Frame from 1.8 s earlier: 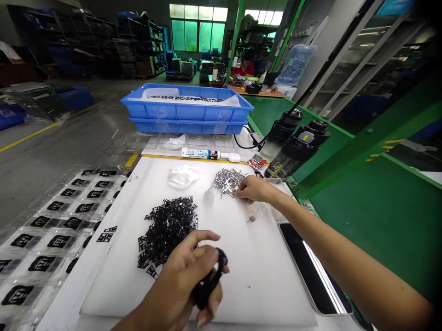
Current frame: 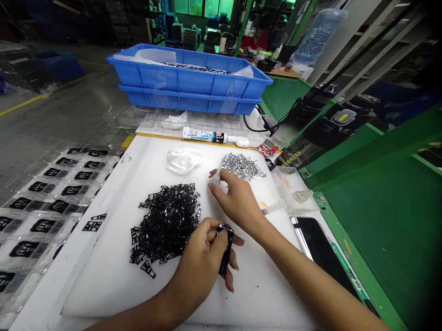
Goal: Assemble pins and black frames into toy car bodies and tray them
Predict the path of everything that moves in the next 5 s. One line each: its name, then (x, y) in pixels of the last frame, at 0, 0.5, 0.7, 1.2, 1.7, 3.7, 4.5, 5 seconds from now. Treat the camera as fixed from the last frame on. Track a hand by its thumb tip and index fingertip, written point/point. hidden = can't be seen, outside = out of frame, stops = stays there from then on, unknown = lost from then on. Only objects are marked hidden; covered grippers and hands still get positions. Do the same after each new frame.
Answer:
dark blue toy car body: (225, 248) (221, 239) (221, 239) (221, 239) (221, 239) (219, 237) (225, 243) (228, 247)
white needle-tip glue bottle: (215, 180) (313, 235) (304, 248) (297, 247) (296, 247) hidden (224, 176) (216, 182)
left hand: (232, 226)/(232, 236) (230, 229)/(235, 240) (231, 229)/(235, 239) (228, 229)/(234, 240) (228, 230)/(235, 244) (227, 228)/(232, 240) (233, 238)/(238, 249) (237, 241)/(242, 253)
right hand: (214, 185)/(214, 172) (292, 214)/(317, 243) (276, 221)/(297, 261) (271, 226)/(286, 255) (267, 226)/(289, 256) unknown

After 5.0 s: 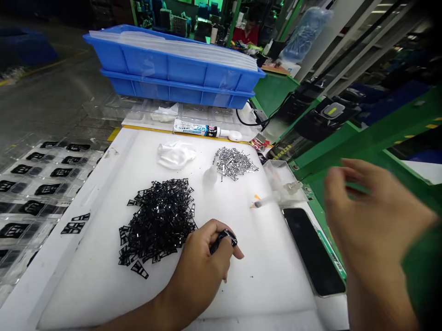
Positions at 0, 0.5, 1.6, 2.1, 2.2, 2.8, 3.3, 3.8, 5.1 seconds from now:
dark blue toy car body: (223, 241) (220, 236) (217, 234) (216, 234) (217, 235) (219, 239) (233, 236) stops
clear syringe with orange tip: (267, 200) (267, 200) (267, 200) (267, 200) (267, 200) (277, 194) (292, 203) (279, 206) (283, 210)
thin metal rod: hidden hidden (249, 222) (343, 163) (366, 149) hidden hidden hidden hidden
left hand: (232, 235)/(237, 246) (230, 229)/(235, 246) (227, 225)/(232, 240) (227, 224)/(231, 241) (229, 226)/(231, 241) (226, 217)/(229, 221) (227, 221)/(230, 206) stops
right hand: (326, 176)/(335, 159) (360, 191)/(407, 166) (263, 213)/(278, 196) unknown

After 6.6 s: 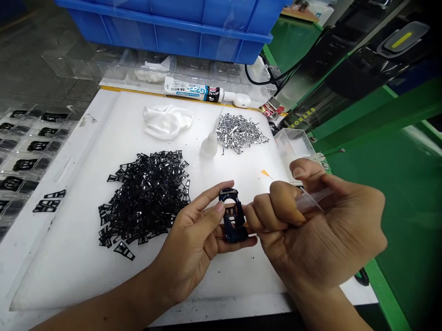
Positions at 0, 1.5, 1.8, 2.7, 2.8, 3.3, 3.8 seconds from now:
dark blue toy car body: (233, 216) (244, 239) (241, 232) (233, 216) (236, 217) (234, 216) (238, 216)
clear syringe with orange tip: (309, 200) (284, 170) (270, 171) stops
small black plastic frame: hidden hidden hidden (270, 225) (247, 227) (233, 216) (240, 219)
left hand: (227, 202)/(233, 183) (250, 223)/(260, 208) unknown
right hand: (334, 165)/(304, 177) (325, 152)/(335, 141) (212, 192)/(194, 184) (281, 251)/(276, 235) (264, 244)/(260, 232) (250, 233)/(239, 223) (259, 244)/(256, 210)

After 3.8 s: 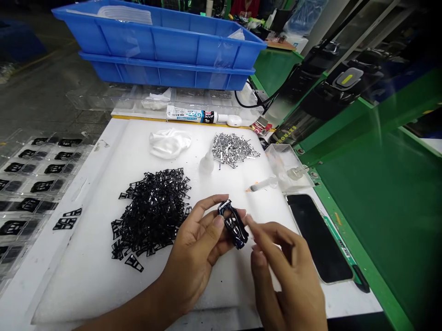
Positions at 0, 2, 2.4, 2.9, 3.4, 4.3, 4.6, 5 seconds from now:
dark blue toy car body: (233, 224) (276, 276) hidden hidden hidden hidden hidden hidden
dark blue toy car body: hidden hidden hidden hidden hidden (212, 222) (212, 219) (225, 236)
small silver pin: hidden hidden hidden hidden (220, 164) (219, 208) (225, 217) (221, 215)
left hand: (223, 212)/(224, 197) (271, 291)/(300, 309) outside unknown
right hand: (253, 250)/(248, 219) (297, 297)/(304, 253) unknown

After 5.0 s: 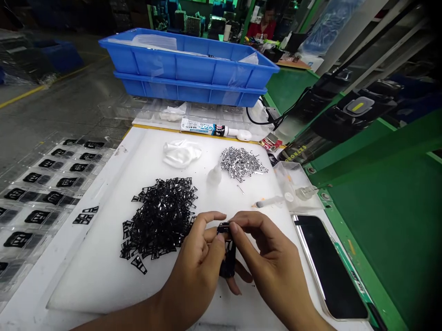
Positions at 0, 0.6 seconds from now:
left hand: (228, 228)/(226, 219) (223, 226)/(221, 234)

